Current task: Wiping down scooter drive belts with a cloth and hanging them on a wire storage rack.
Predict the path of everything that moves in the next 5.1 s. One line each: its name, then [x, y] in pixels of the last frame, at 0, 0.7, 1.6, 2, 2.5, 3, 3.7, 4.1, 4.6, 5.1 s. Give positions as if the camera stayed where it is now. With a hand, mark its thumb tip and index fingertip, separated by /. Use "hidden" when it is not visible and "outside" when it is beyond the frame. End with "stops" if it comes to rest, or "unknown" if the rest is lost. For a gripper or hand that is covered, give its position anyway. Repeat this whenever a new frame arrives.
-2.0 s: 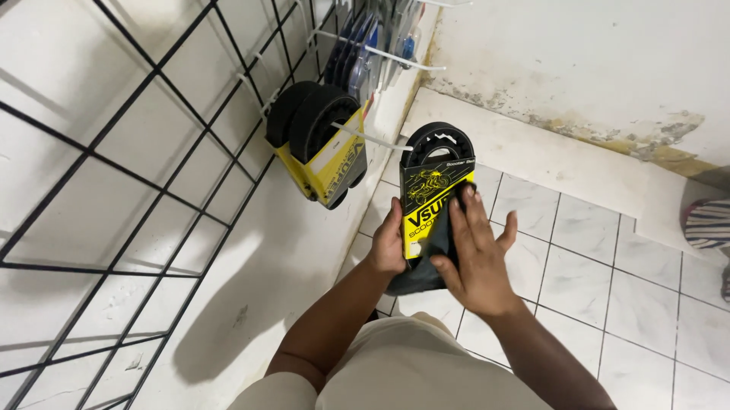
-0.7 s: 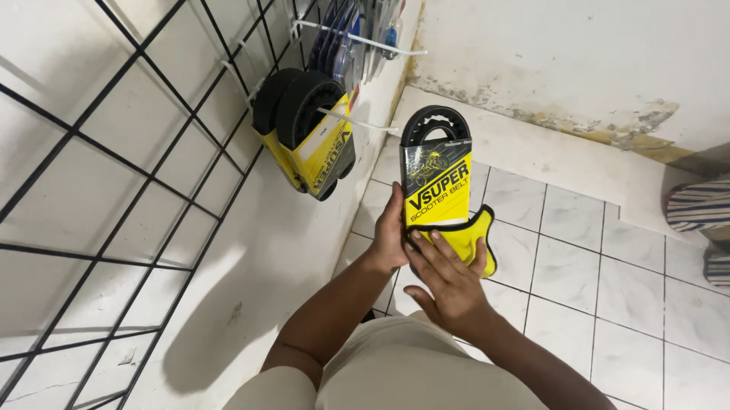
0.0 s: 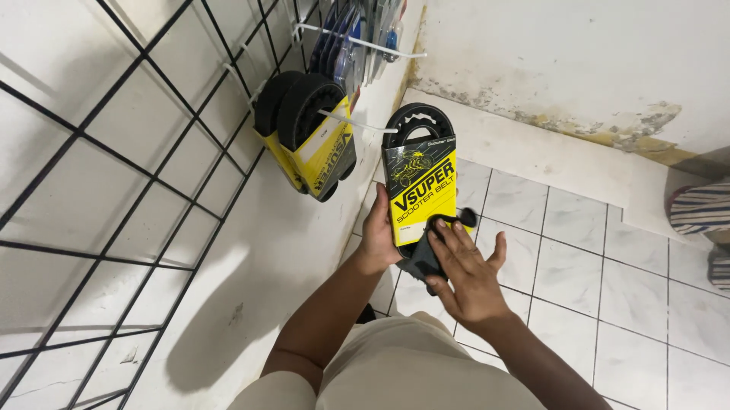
scooter belt in yellow sleeve: [421, 184] [424, 198] [416, 188] [449, 182] [436, 168] [433, 162] [414, 148] [416, 152] [412, 148] [420, 150]
grey and yellow cloth: [431, 251] [423, 271] [426, 264] [446, 259] [463, 235] [465, 229] [459, 216] [465, 211] [457, 214] [452, 228]
left hand: [379, 186]/[418, 181] [381, 207]/[420, 195] [373, 193]/[416, 187] [406, 192]/[439, 169] [443, 200]/[420, 161] [441, 205]/[400, 148] [434, 198]/[380, 149] [442, 201]/[381, 152] [431, 196]/[374, 150] [432, 196]/[391, 145]
right hand: [424, 277]/[429, 234] [424, 272]/[443, 230] [446, 250]/[457, 207] [470, 236]/[495, 208] [451, 243]/[492, 204] [438, 243]/[475, 204] [436, 240]/[482, 178] [430, 230]/[492, 184] [430, 230]/[462, 186] [466, 217]/[467, 199]

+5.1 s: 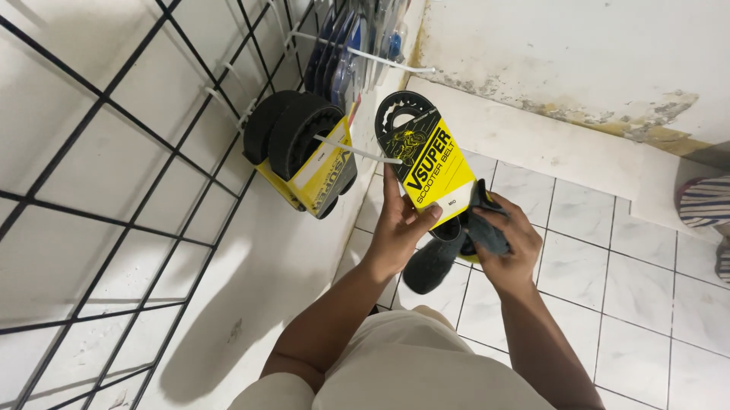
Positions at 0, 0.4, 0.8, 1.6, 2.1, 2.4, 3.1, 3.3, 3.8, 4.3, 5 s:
scooter belt in yellow sleeve: [427, 162] [430, 166] [436, 172] [433, 224] [445, 220] [450, 218] [442, 178] [460, 195] [473, 179] [481, 187] [497, 163]
grey and yellow cloth: [459, 241] [460, 245] [460, 259] [482, 177] [475, 182] [482, 178] [453, 270] [495, 262] [426, 278] [466, 290] [467, 295]
left hand: [439, 212]/[395, 155] [436, 212]/[397, 156] [433, 219]/[399, 154] [428, 247]/[432, 201] [432, 250]/[433, 210] [433, 255]/[421, 202] [423, 230]/[406, 157] [431, 239]/[429, 164] [438, 238]/[418, 155] [444, 276]/[440, 196] [443, 291]/[432, 174]
right hand: [473, 229]/[475, 212] [480, 227]/[478, 217] [479, 239]/[489, 225] [437, 227]/[433, 196] [490, 192]/[484, 170] [505, 179]/[495, 167] [467, 256]/[475, 228] [502, 236]/[491, 218] [475, 234]/[468, 214] [486, 246]/[473, 222] [499, 246]/[493, 215]

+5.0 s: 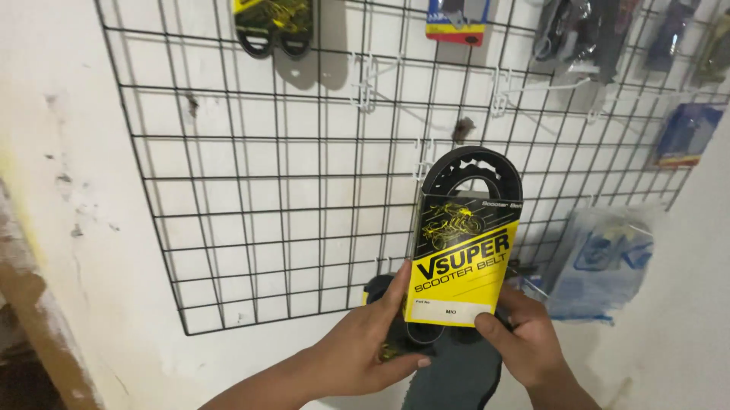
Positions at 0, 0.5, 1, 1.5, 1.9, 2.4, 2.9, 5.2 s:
scooter belt in yellow sleeve: [462, 248] [435, 208] [394, 196] [392, 221] [393, 225] [394, 229] [398, 228] [284, 111]
grey and yellow cloth: [453, 370] [443, 351] [408, 337] [408, 339] [407, 340] [410, 342] [417, 340] hidden
left hand: [419, 362]/[403, 259] [403, 305]/[383, 217] [373, 265]/[352, 204] [377, 270]/[359, 222] [378, 271]/[360, 225] [383, 271]/[365, 228] [386, 268]/[370, 227] unknown
right hand: [478, 321]/[471, 292] [457, 270]/[441, 250] [417, 235]/[405, 237] [410, 246]/[402, 253] [409, 248]/[403, 256] [413, 247]/[404, 259] [417, 245]/[408, 258] unknown

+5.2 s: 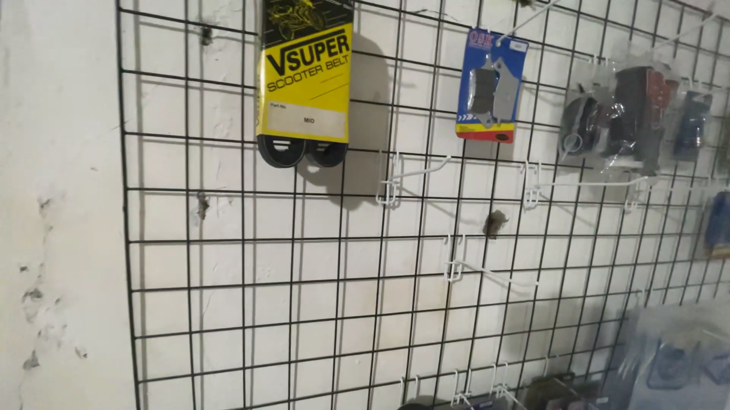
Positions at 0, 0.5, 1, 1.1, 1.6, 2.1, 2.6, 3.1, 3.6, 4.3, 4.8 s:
grey and yellow cloth: hidden hidden [506, 393] [503, 360] [428, 297] [483, 375] [556, 389] [499, 388] [401, 398] [492, 377] [515, 313]
scooter belt in yellow sleeve: hidden [431, 267] [431, 267] [431, 267] [428, 238] [477, 315] [539, 342] [479, 337] [400, 336] [417, 287] [404, 281]

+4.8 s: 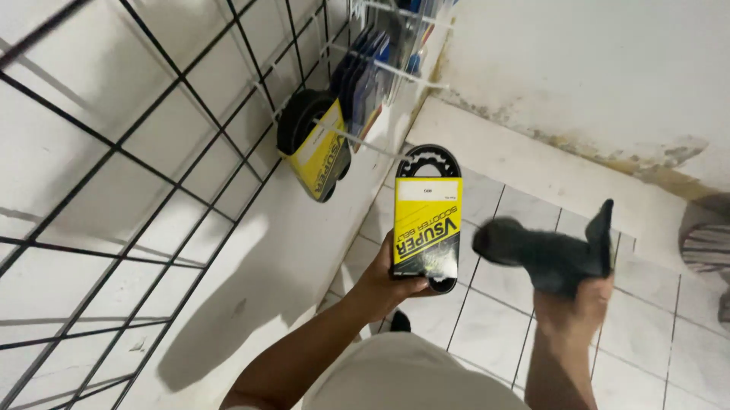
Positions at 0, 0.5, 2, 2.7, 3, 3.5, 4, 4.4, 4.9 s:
grey and yellow cloth: [547, 253] [423, 278] [452, 245] [459, 245] [430, 282] [437, 280] [425, 222] [458, 211] [441, 242]
scooter belt in yellow sleeve: [427, 222] [423, 223] [429, 247] [434, 251] [421, 241] [430, 242] [414, 187] [438, 207] [436, 197]
left hand: [424, 286]/[414, 229] [414, 283]/[390, 224] [416, 310]/[389, 246] [422, 313]/[399, 251] [410, 302]/[380, 241] [420, 305]/[395, 243] [406, 258]/[373, 197] [415, 272]/[397, 209] [418, 266]/[393, 205]
right hand: [591, 280]/[594, 240] [431, 264]/[453, 241] [433, 247]/[444, 224] [431, 235]/[459, 205] [408, 288]/[424, 256] [421, 279]/[437, 248] [400, 228]/[427, 188] [442, 208]/[463, 186] [415, 248]/[437, 216]

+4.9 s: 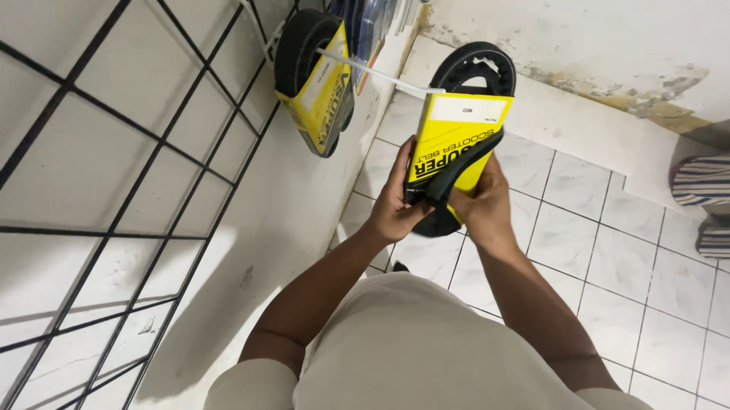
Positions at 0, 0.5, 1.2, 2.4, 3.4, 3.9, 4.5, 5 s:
grey and yellow cloth: [462, 177] [496, 138] [500, 119] [492, 132] [499, 127] [487, 126] [460, 171] [489, 111]
scooter belt in yellow sleeve: [459, 128] [473, 137] [468, 147] [464, 128] [471, 131] [461, 130] [475, 121] [455, 139]
left hand: [437, 203]/[410, 139] [447, 211]/[428, 153] [451, 214]/[436, 160] [452, 205]/[430, 150] [452, 203]/[432, 155] [449, 209]/[429, 159] [438, 192]/[420, 141] [444, 206]/[427, 162]
right hand: [434, 185]/[458, 150] [464, 135]/[503, 108] [476, 121]/[522, 94] [444, 140]/[537, 91] [449, 142]/[506, 96] [456, 148]/[525, 83] [422, 179]/[469, 132] [453, 126]/[499, 93]

